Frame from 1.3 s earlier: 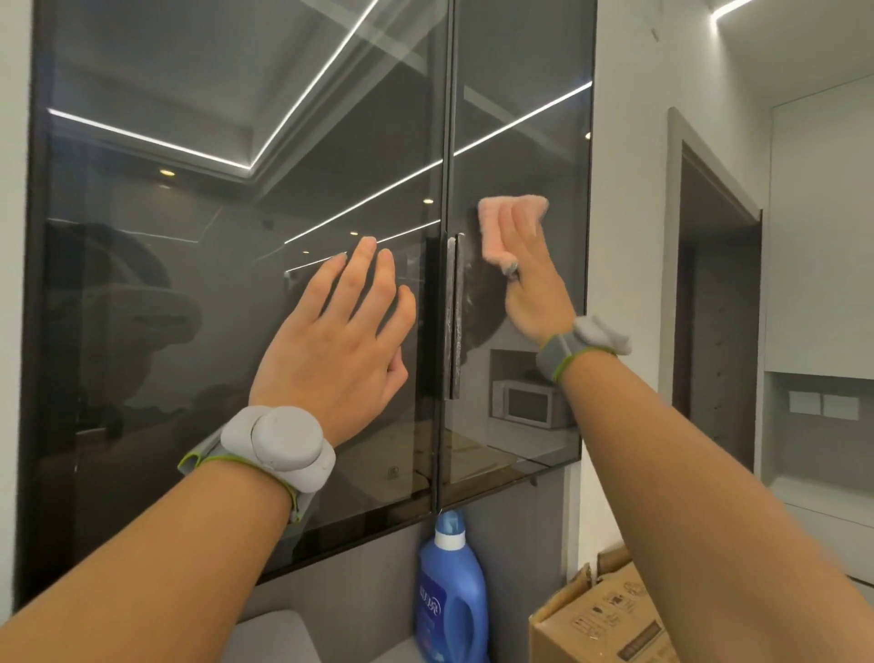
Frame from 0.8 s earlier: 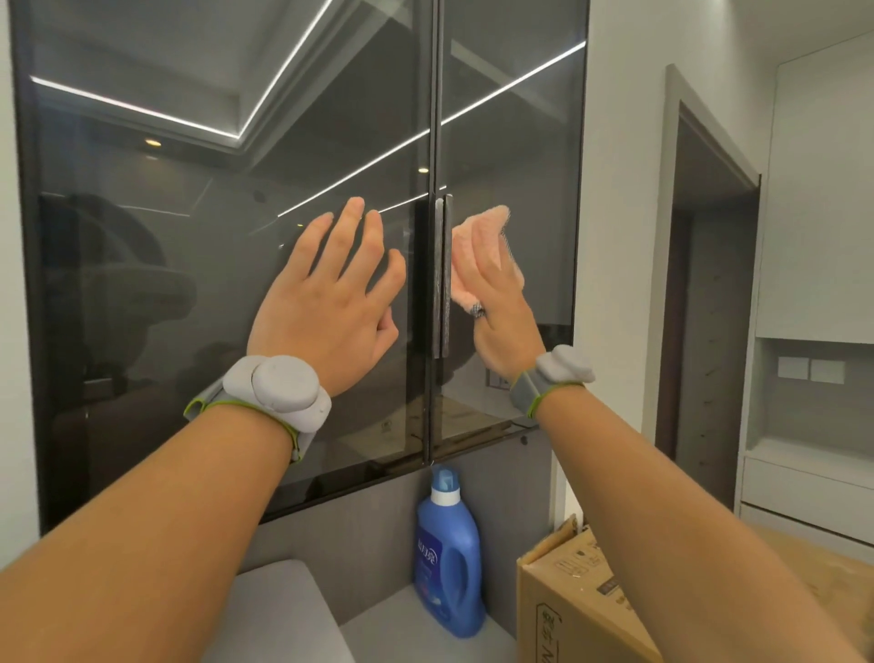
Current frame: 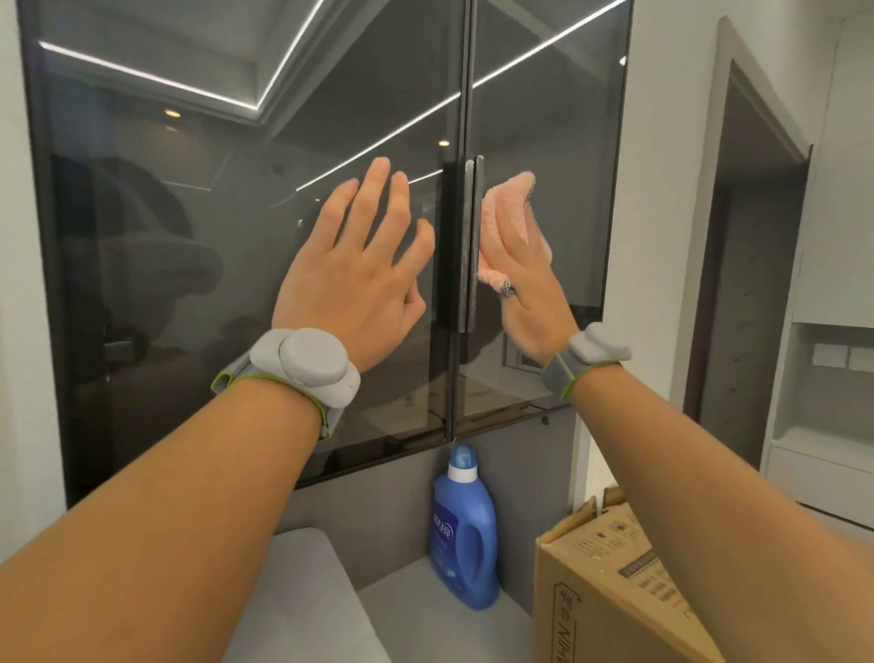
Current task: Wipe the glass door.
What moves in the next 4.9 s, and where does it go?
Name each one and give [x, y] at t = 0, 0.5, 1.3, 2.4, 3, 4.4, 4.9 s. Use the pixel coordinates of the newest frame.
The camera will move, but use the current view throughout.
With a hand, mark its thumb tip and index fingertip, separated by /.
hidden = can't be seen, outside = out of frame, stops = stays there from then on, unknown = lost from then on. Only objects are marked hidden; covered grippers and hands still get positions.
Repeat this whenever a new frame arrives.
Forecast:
pink cleaning cloth: [508, 232] [508, 325] [556, 361] [465, 414] [460, 426] [494, 238] [463, 220]
left hand: [411, 268]/[413, 215] [412, 267]/[417, 216] [409, 285]/[411, 234] [407, 320]/[413, 283] [409, 325]/[410, 284] [403, 335]/[405, 293] [406, 335]/[403, 297]
right hand: [497, 245]/[503, 179] [527, 349]/[498, 301] [555, 352]/[555, 345] [443, 433]/[466, 378] [453, 451]/[457, 398] [511, 274]/[511, 222] [463, 278]/[461, 202]

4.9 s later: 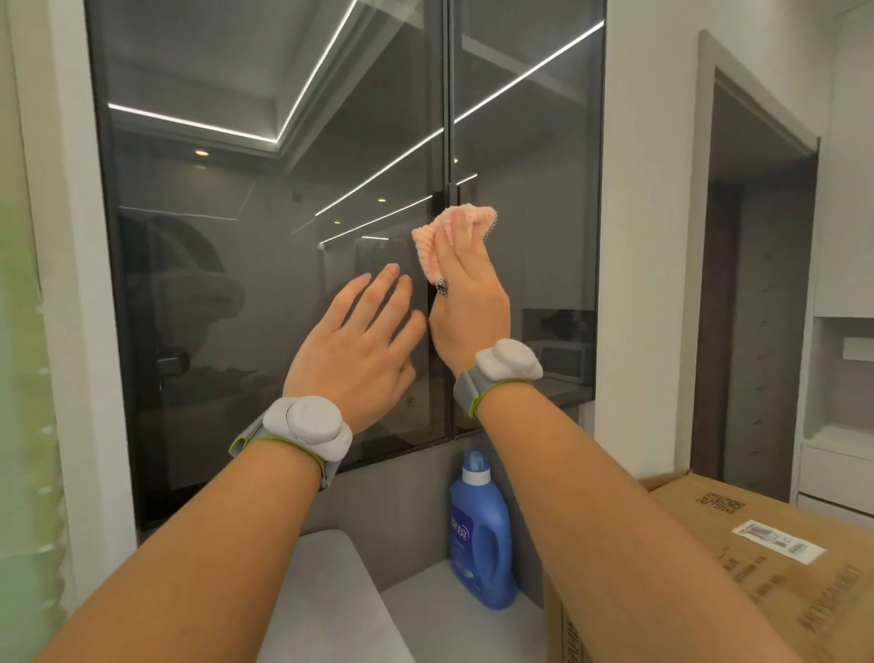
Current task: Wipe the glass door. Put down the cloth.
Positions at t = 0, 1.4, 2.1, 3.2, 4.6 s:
pink cleaning cloth: [451, 241] [457, 235] [446, 220] [472, 466] outside
left hand: [404, 344]/[401, 311] [392, 309]/[393, 271] [394, 315]/[394, 275] [434, 456]/[423, 424] outside
right hand: [454, 291]/[447, 225] [474, 224]/[467, 185] [445, 239]/[469, 180] [458, 479]/[479, 425] outside

